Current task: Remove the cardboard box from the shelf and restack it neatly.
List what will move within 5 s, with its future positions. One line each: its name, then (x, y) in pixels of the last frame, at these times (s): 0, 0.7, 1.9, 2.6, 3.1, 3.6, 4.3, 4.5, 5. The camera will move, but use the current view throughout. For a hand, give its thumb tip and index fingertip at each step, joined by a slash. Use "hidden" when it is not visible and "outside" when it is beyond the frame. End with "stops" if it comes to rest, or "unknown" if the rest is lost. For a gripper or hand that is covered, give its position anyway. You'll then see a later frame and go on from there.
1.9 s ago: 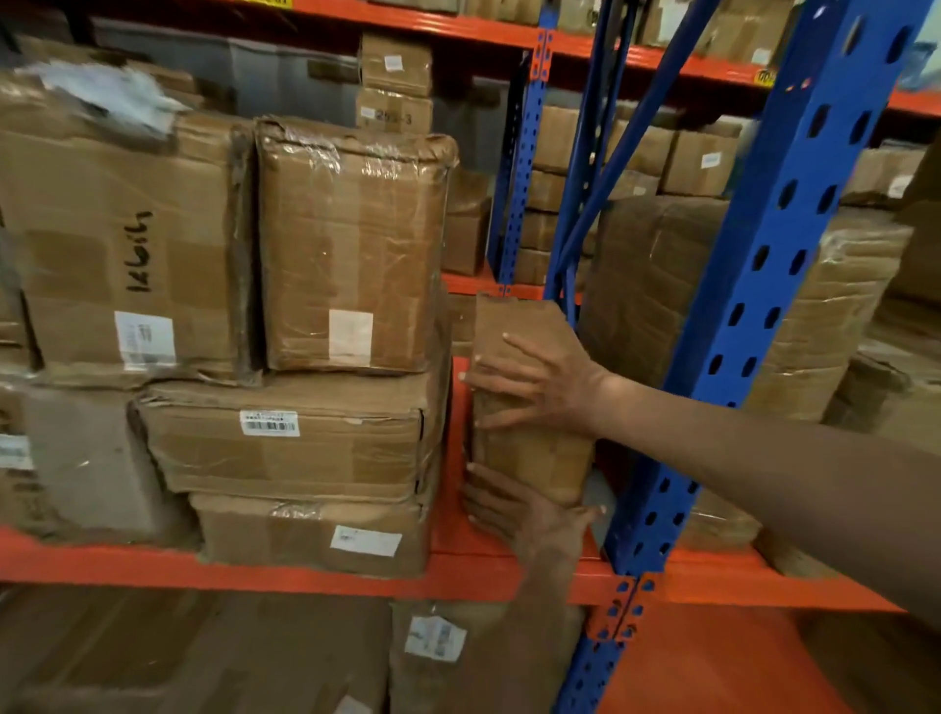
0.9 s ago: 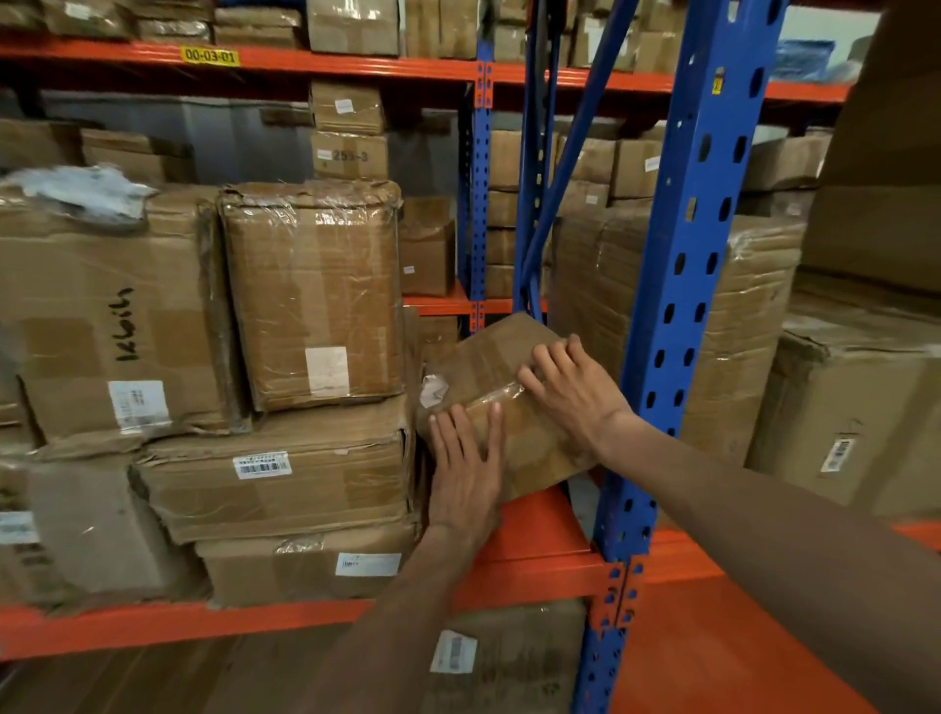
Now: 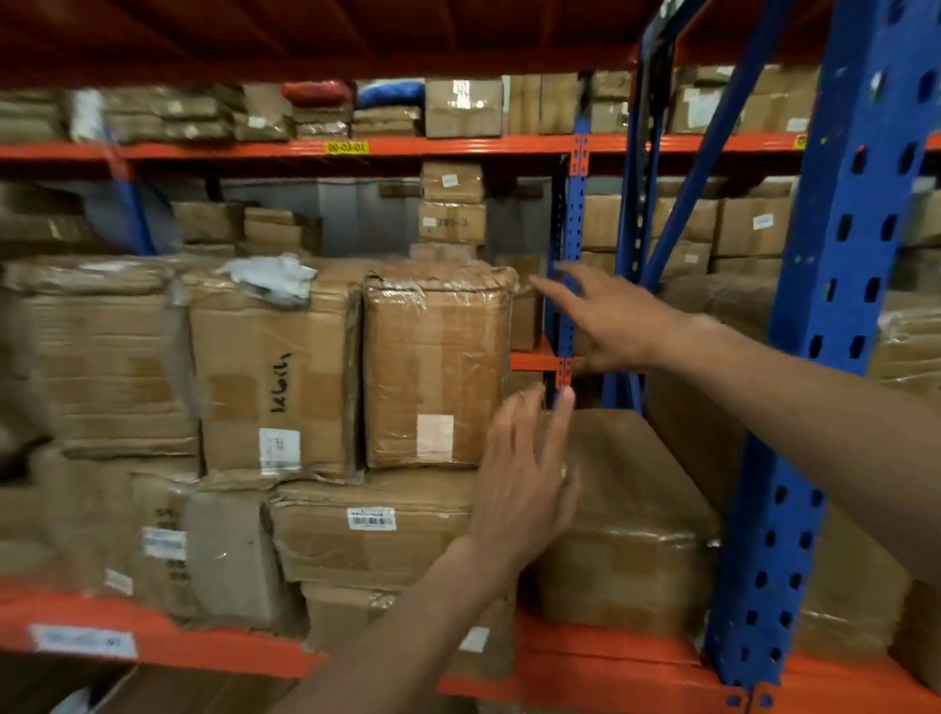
glossy taped cardboard box with white label: (437, 368) (460, 353) (619, 436) (617, 466) stops
cardboard box marked 'lebih': (275, 375) (275, 375) (275, 375) (275, 375) (274, 384) (297, 364) (628, 325) (626, 330) (596, 334)
left hand: (580, 466)/(557, 387) (532, 440)/(416, 350) (576, 518)/(634, 415) (551, 403)/(522, 307) (343, 430)/(160, 420) (362, 449)/(223, 381) (588, 408)/(601, 259) (590, 402)/(606, 256) (566, 361)/(522, 245)
right hand: (573, 376)/(529, 275) (523, 373)/(417, 273) (665, 554)/(664, 403) (585, 398)/(597, 311) (312, 334)/(167, 305) (361, 362)/(232, 304) (677, 412)/(699, 257) (667, 407)/(690, 259) (595, 314)/(603, 201)

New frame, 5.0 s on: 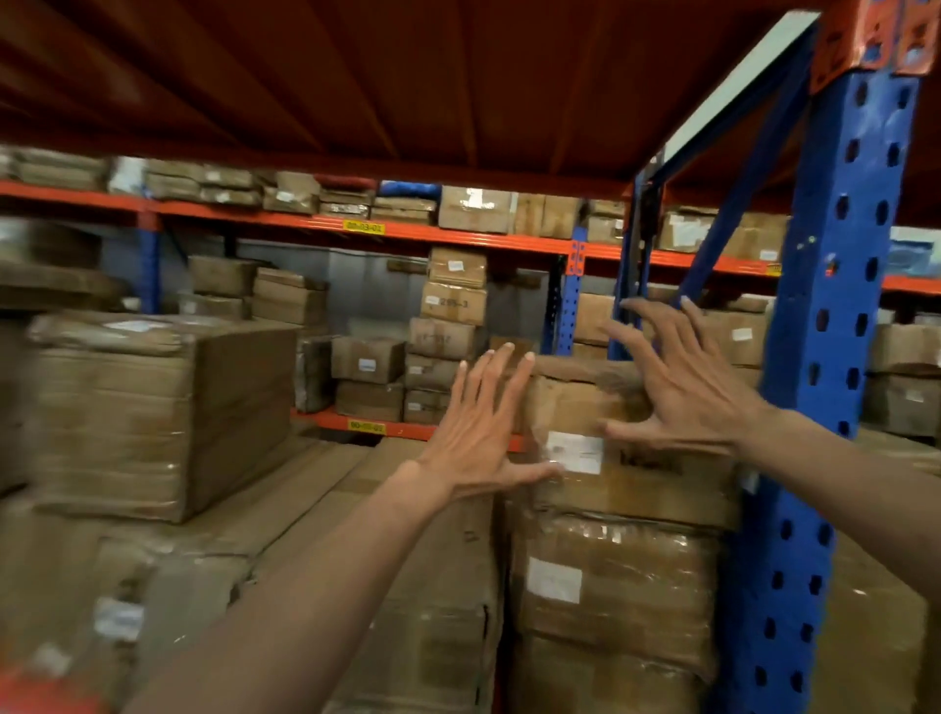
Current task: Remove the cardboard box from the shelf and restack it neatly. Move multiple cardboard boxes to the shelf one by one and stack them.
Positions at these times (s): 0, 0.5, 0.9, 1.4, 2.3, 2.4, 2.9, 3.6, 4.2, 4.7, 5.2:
creased long cardboard box: (147, 412) (147, 412) (161, 421) (234, 399) (450, 481) (444, 478) (467, 456) stops
flat cardboard box with handwritten number: (51, 287) (51, 287) (51, 287) (51, 287) (51, 287) (51, 287) (51, 287) (51, 287) outside (158, 275) (414, 405)
left hand: (560, 466)/(526, 352) (174, 460)/outside (195, 480)/(17, 440) (186, 475)/(107, 349) (357, 567)/(387, 430) (359, 567)/(386, 431) (318, 529)/(356, 418) outside outside (17, 241)/(15, 237) (321, 383)/(340, 364)
right hand: (590, 425)/(602, 323) (240, 402)/(139, 312) (179, 393)/(34, 372) (246, 412)/(150, 315) (432, 597)/(453, 445) (428, 591)/(446, 443) (388, 508)/(443, 442) (17, 345)/(89, 301) outside/(29, 265) (146, 283)/(178, 266) (442, 427)/(462, 404)

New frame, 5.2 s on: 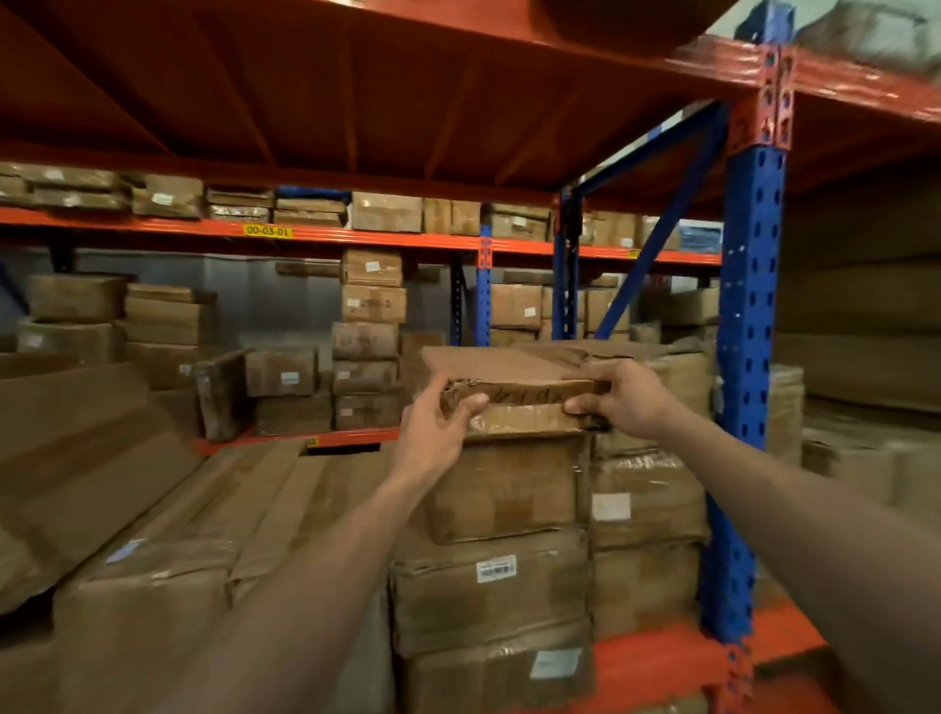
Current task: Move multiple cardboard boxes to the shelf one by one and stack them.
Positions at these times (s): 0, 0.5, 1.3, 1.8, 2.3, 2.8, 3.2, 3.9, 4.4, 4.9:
cardboard box marked '5472': (73, 478) (73, 478) (73, 478) (3, 518) (101, 456) (204, 474) (233, 478) (342, 474) (320, 473) (131, 472)
left hand: (490, 386)/(471, 371) (472, 394)/(456, 372) (26, 505)/outside outside (3, 519)/outside (108, 509)/(62, 435) (154, 522)/(142, 421) (300, 510)/(262, 423) (201, 498)/(166, 452) outside
right hand: (563, 405)/(563, 386) (544, 397)/(541, 367) (93, 471)/(7, 399) outside (9, 417)/(83, 361) (198, 466)/(285, 413) (237, 466)/(297, 409) (380, 463)/(415, 413) (346, 465)/(366, 401) outside

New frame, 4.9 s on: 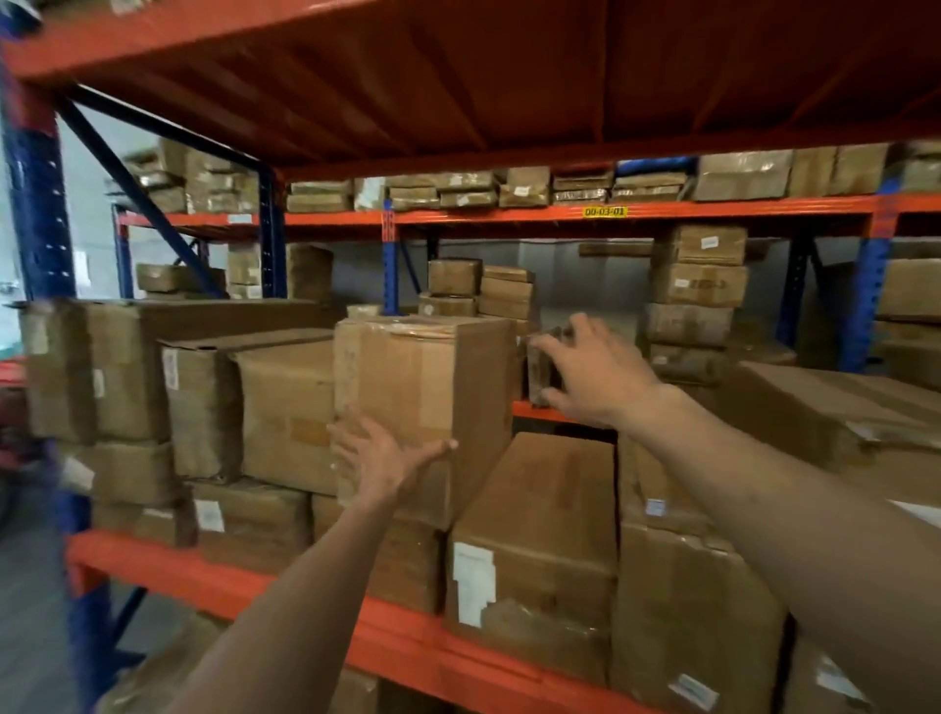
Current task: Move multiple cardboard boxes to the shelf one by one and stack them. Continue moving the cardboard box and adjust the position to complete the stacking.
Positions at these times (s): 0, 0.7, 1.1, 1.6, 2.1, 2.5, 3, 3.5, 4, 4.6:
cardboard box marked '3503': (415, 415) (425, 415) (505, 430) (517, 441) (505, 449) (518, 457) (523, 464) (526, 453) stops
cardboard box marked '1028': (290, 415) (290, 415) (290, 415) (290, 415) (290, 415) (290, 415) (290, 415) (299, 412) (298, 408) (326, 397)
left hand: (453, 439)/(343, 405) (458, 440)/(372, 364) (455, 433)/(418, 396) (460, 406)/(435, 391) (454, 393)/(435, 386) (451, 395)/(442, 408) (449, 386)/(435, 415) (316, 440)/(234, 436) (283, 414)/(265, 432) (308, 385)/(304, 349)
right hand: (538, 388)/(532, 332) (429, 361)/(470, 324) (541, 419)/(591, 396) (585, 455)/(627, 460) (555, 465)/(605, 414) (578, 393)/(603, 398) (572, 403)/(597, 396) (333, 382)/(354, 335) (288, 379)/(332, 355) (367, 408)/(409, 415)

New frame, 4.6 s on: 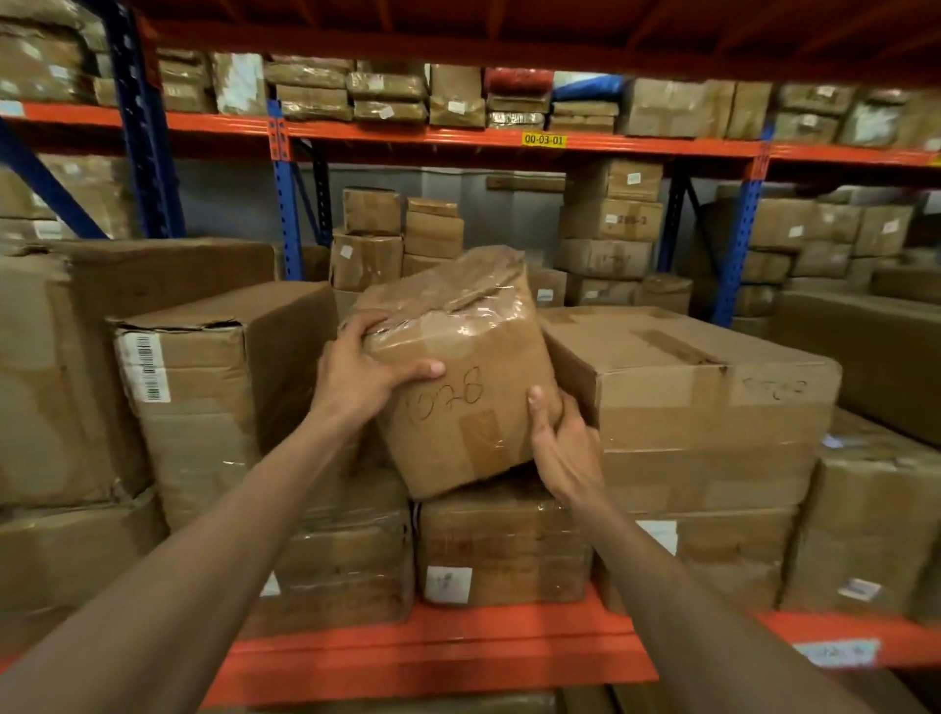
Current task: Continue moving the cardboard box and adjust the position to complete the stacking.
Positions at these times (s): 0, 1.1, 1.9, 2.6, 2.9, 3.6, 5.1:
cardboard box marked '1028': (459, 380) (487, 399) (490, 402) (478, 402) stops
narrow cardboard box with large barcode label: (213, 397) (213, 397) (213, 397) (213, 397) (206, 393) (256, 412) (172, 489)
left hand: (445, 367)/(389, 313) (465, 412)/(442, 320) (466, 410)/(463, 304) (438, 398)/(442, 302) (250, 435)/(107, 375) (267, 502)/(267, 399) (158, 443)/outside
right hand: (538, 387)/(550, 388) (515, 404)/(529, 317) (513, 401)/(531, 319) (510, 391)/(527, 327) (278, 378)/(220, 276) (290, 438)/(315, 368) (129, 356)/outside

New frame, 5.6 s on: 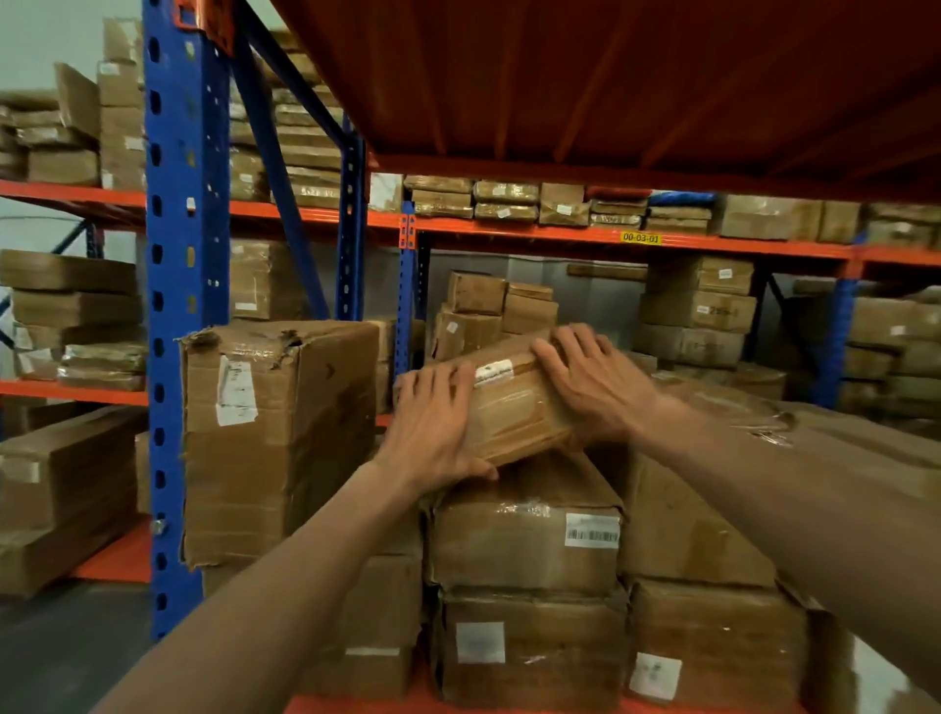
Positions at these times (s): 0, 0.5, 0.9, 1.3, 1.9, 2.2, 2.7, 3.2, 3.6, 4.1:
long cardboard box with pale patch and small label: (507, 400) (531, 444) (523, 439) (535, 438) stops
worn cardboard box with torn white label: (265, 439) (265, 439) (265, 439) (259, 443) (315, 424) (326, 419) (323, 478) (324, 482) (330, 470) (330, 468)
left hand: (502, 472)/(475, 359) (501, 513)/(499, 408) (480, 486)/(461, 384) (303, 510)/(134, 465) (279, 523)/(255, 410) (277, 521)/(255, 398) (251, 532)/(280, 440) (319, 543)/(268, 480) (319, 529)/(277, 483) (311, 555)/(279, 500)
right hand: (566, 444)/(535, 336) (569, 525)/(578, 411) (539, 490)/(555, 390) (304, 397)/(193, 335) (360, 468)/(343, 360) (353, 462)/(347, 351) (339, 559)/(371, 452) (352, 573)/(369, 498) (354, 542)/(375, 488) (355, 578)/(371, 515)

